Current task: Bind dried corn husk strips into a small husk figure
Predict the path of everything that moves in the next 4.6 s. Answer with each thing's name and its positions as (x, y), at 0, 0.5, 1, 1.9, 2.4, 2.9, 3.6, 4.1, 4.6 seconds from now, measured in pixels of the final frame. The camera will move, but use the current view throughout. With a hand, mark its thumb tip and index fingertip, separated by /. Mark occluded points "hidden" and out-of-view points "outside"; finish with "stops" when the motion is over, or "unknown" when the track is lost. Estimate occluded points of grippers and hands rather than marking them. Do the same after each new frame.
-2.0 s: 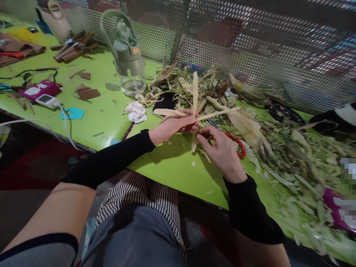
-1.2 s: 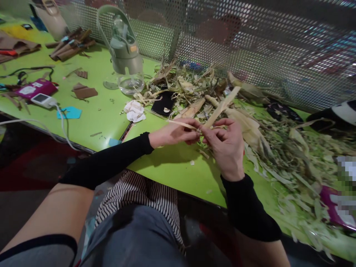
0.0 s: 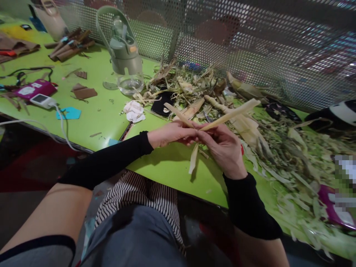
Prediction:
left hand: (201, 132)/(208, 132) (196, 131)/(200, 132) (199, 130)/(204, 132) (205, 133)/(202, 135) (196, 144)/(195, 142) (204, 150)/(197, 151) (202, 143)/(199, 144) (202, 148)/(195, 151) (204, 142)/(200, 147)
right hand: (198, 132)/(196, 128) (195, 138)/(189, 127) (194, 139)/(188, 132) (201, 125)/(202, 131) (191, 137)/(196, 119) (193, 135)/(201, 129) (198, 130)/(205, 119) (195, 135)/(194, 133) (203, 135)/(196, 133)

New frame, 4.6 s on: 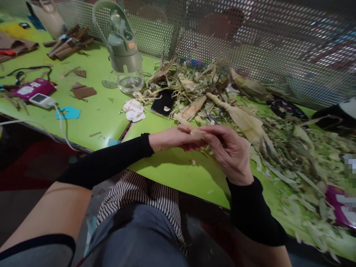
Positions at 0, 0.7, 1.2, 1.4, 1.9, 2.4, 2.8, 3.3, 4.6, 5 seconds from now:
crossed corn husk strip figure: (196, 133) (201, 130) (203, 129) (204, 129) (199, 131) (205, 133) (205, 135) (203, 133) stops
left hand: (205, 142)/(201, 147) (205, 135)/(201, 131) (199, 140)/(201, 131) (200, 133)/(200, 129) (196, 141)/(200, 135) (202, 138)/(201, 135) (204, 139)/(202, 136) (198, 140)/(197, 140) (202, 137)/(199, 135) (201, 136)/(201, 136)
right hand: (204, 134)/(197, 132) (199, 140)/(199, 139) (201, 138)/(194, 137) (200, 137)/(194, 137) (196, 139)/(192, 141) (204, 134)/(203, 137) (207, 138)/(208, 141) (201, 137)/(198, 141) (203, 133)/(203, 135) (202, 137)/(202, 137)

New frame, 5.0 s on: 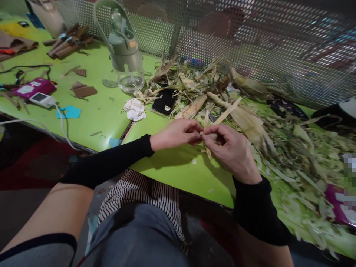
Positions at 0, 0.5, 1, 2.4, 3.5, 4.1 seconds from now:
crossed corn husk strip figure: (205, 132) (205, 131) (204, 131) (210, 130) (214, 130) (204, 129)
left hand: (202, 135)/(202, 135) (201, 133)/(205, 131) (199, 135)/(203, 131) (201, 134)/(207, 121) (199, 129)/(206, 127) (205, 136)/(201, 138)
right hand: (204, 136)/(204, 136) (204, 135)/(203, 137) (204, 136)/(206, 137) (192, 136)/(193, 130) (221, 115)/(216, 122) (207, 120)/(205, 123)

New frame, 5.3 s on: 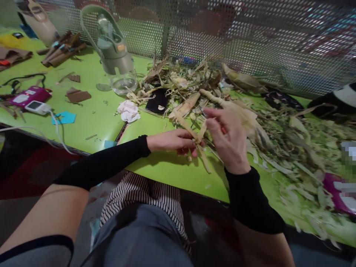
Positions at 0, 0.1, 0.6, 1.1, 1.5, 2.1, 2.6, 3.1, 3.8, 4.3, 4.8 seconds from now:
crossed corn husk strip figure: (198, 140) (195, 139) (202, 143) (187, 115) (194, 117) (193, 115) (189, 120) (189, 120) (200, 134) (193, 115) (194, 121)
left hand: (199, 145)/(201, 150) (202, 145)/(197, 155) (208, 143)/(199, 155) (188, 109)/(198, 108) (196, 120)/(207, 116) (194, 112)/(202, 113) (195, 119)/(195, 121) (190, 115)/(200, 121) (203, 130)/(202, 140) (195, 119)/(200, 124) (190, 125)/(196, 131)
right hand: (203, 118)/(201, 114) (190, 126)/(190, 129) (194, 121)/(193, 125) (193, 124)/(197, 127) (186, 130)/(194, 142) (208, 108)/(199, 131) (195, 116)/(204, 139) (217, 110)/(199, 127) (200, 114)/(207, 123) (198, 115)/(195, 124) (198, 119)/(200, 126)

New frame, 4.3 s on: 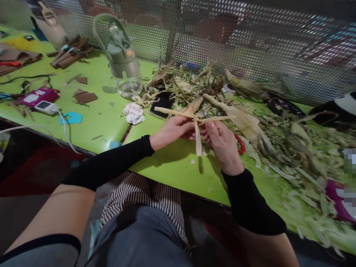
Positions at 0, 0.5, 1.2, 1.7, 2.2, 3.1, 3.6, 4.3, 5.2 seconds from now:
crossed corn husk strip figure: (196, 120) (197, 126) (196, 123) (197, 119) (202, 121) (201, 136) (202, 123) (207, 132) (211, 134)
left hand: (198, 123)/(203, 128) (193, 129)/(199, 136) (195, 118)/(196, 119) (194, 120)/(201, 114) (198, 122)/(202, 118) (200, 136)/(204, 131) (198, 122)/(202, 120) (203, 133)/(214, 128) (213, 140)/(220, 134)
right hand: (203, 120)/(199, 128) (201, 124)/(203, 131) (198, 126)/(199, 128) (235, 114)/(228, 113) (204, 124)/(204, 121) (204, 127)/(201, 126) (186, 139)/(181, 137) (200, 131)/(194, 131) unknown

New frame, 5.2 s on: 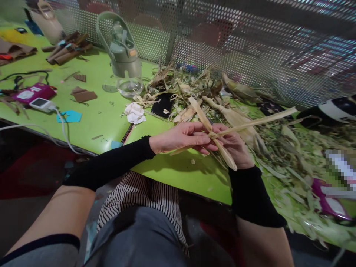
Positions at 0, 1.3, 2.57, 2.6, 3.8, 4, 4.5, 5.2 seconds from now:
crossed corn husk strip figure: (212, 135) (206, 133) (195, 119) (196, 119) (194, 119) (194, 120) (193, 122) (198, 124)
left hand: (215, 141)/(221, 135) (208, 141)/(215, 132) (195, 118)/(200, 123) (196, 119)/(200, 123) (191, 118)/(201, 120) (196, 117)/(201, 121) (197, 120)/(196, 121) (199, 125)/(198, 125)

